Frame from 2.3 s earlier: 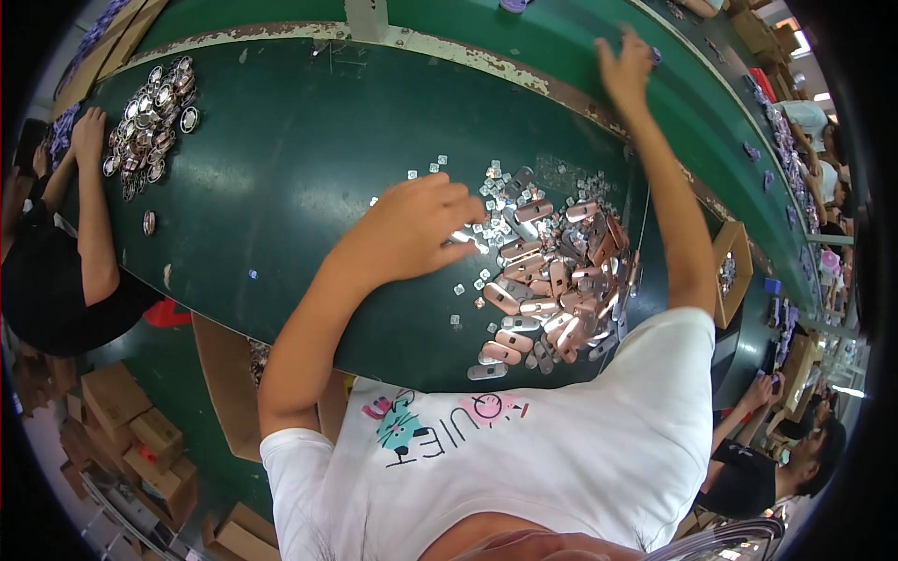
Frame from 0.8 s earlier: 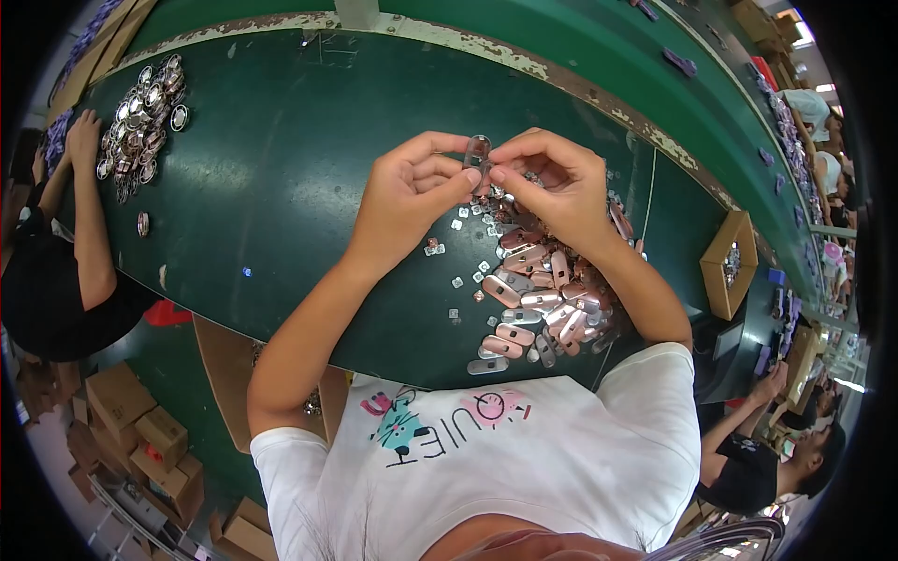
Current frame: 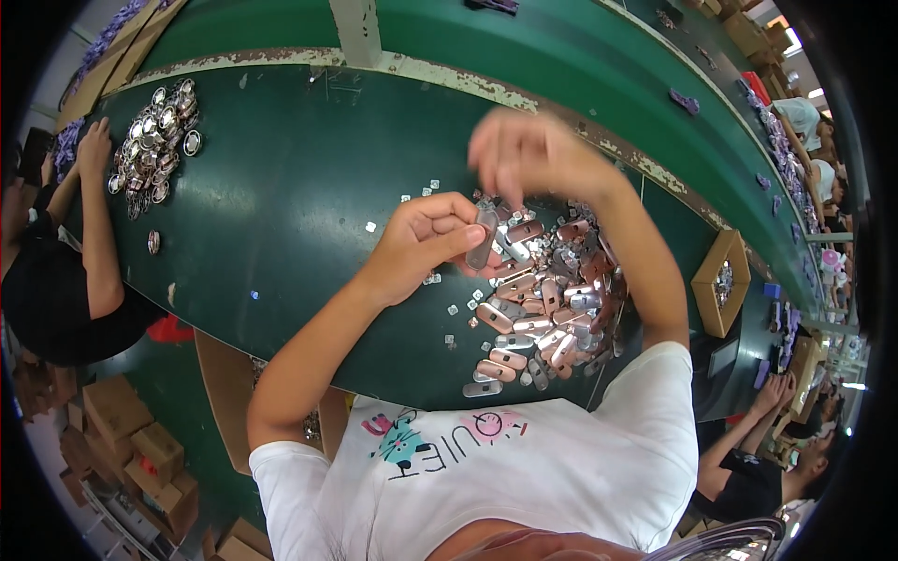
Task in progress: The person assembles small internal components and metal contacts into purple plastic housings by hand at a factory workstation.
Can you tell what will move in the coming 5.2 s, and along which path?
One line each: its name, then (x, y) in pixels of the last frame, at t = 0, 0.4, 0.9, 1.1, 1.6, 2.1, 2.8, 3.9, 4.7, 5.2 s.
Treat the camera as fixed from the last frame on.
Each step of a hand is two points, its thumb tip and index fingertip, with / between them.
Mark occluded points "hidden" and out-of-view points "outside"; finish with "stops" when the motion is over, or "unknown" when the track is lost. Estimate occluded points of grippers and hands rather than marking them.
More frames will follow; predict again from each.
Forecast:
purple mini fan housing: (492, 4) outside (520, 159) (501, 189) (490, 190) (492, 194) (630, 67) (714, 110) stops
oval metallic cover plate: (481, 238) (467, 206) (475, 210) (481, 228) (480, 222) (479, 216) hidden hidden hidden hidden
oval metallic cover plate: hidden hidden hidden hidden hidden hidden hidden (447, 191) (474, 192) (477, 207)
left hand: (479, 229)/(481, 233) (463, 201)/(472, 201) (464, 211)/(473, 205) (467, 217)/(484, 208) (472, 214)/(487, 209) (475, 220)/(479, 214) (466, 199)/(469, 188) (450, 186)/(444, 189) (469, 199)/(477, 191) (476, 212)/(482, 210)
right hand: (495, 147)/(485, 130) (503, 17)/outside (512, 150)/(524, 116) (482, 193)/(499, 139) (476, 189)/(490, 143) (490, 193)/(488, 146) (618, 58)/(626, 61) (515, 187)/(507, 174) (492, 205)/(489, 192) (484, 214)/(489, 204)

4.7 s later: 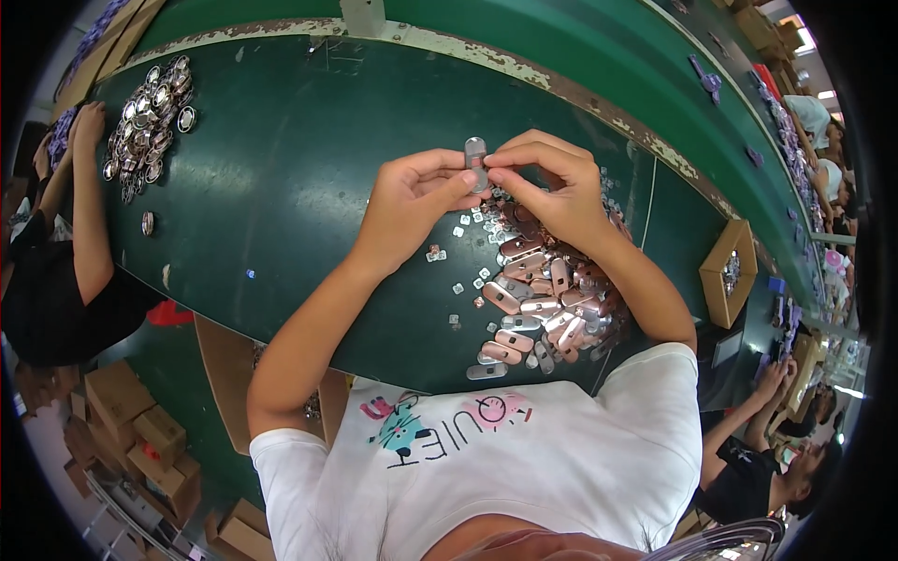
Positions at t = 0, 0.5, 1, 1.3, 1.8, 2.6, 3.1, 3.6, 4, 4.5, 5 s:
purple mini fan housing: hidden hidden outside outside outside outside outside (556, 203) (539, 216) (524, 193) (522, 197)
oval metallic cover plate: (477, 164) (481, 180) (489, 179) (448, 174) (338, 169) (442, 152) (477, 187) (474, 189) (487, 202) (491, 206) (489, 214)
left hand: (472, 172)/(481, 164) (480, 185)/(486, 183) (489, 189)/(482, 191) (499, 233)/(489, 235) (324, 180)/(345, 174) (398, 146)/(411, 141) (473, 181)/(478, 194) (475, 182)/(480, 190) (479, 189)/(489, 200) (484, 192)/(500, 207) (494, 204)/(503, 212)
right hand: (496, 178)/(493, 164) (488, 188)/(494, 177) (521, 68)/(519, 59) outside outside outside outside (506, 128)/(506, 109) (514, 168)/(512, 131) (501, 170)/(502, 135) (497, 176)/(498, 136)

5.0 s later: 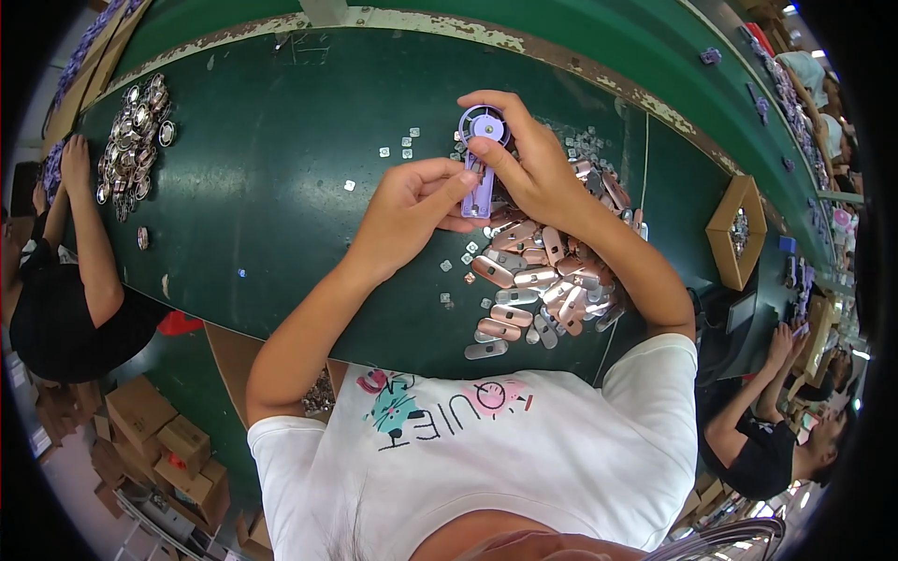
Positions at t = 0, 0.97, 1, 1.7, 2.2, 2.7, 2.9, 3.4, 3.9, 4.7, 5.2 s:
purple mini fan housing: (481, 158) (532, 21) (552, 6) hidden hidden outside stops
oval metallic cover plate: hidden hidden hidden (491, 176) (486, 172) (413, 129) (431, 140) (448, 146) (453, 152) stops
left hand: (473, 175)/(485, 183) (462, 163)/(451, 147) (463, 162)/(452, 148) (475, 187)/(477, 168) (476, 188)/(474, 182) (417, 125)/(423, 131) (429, 141)/(432, 139) (446, 154)/(449, 147) (453, 156)/(456, 148) stops
right hand: (472, 146)/(469, 104) (530, 43)/(528, 37) (555, 12)/(555, 11) (530, 159)/(525, 150) (536, 189)/(531, 171) (473, 127)/(465, 113) (458, 146)/(459, 131) (473, 149)/(469, 136) (473, 154)/(465, 145) stops

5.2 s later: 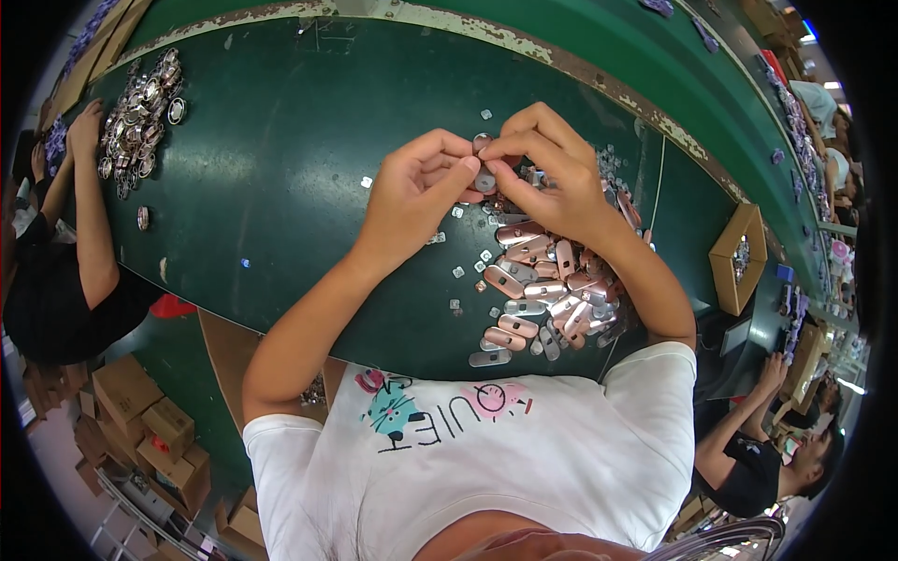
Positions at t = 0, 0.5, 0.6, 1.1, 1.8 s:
purple mini fan housing: hidden hidden hidden outside (544, 35)
oval metallic cover plate: (483, 164) (490, 171) (495, 184) (508, 182) (487, 177)
left hand: (476, 162)/(482, 158) (488, 176)/(487, 166) (492, 193)/(491, 182) (510, 205)/(509, 196) (481, 173)/(490, 167)
right hand: (496, 163)/(492, 152) (500, 173)/(500, 163) (517, 184)/(514, 172) outside (570, 17)/(549, 11)

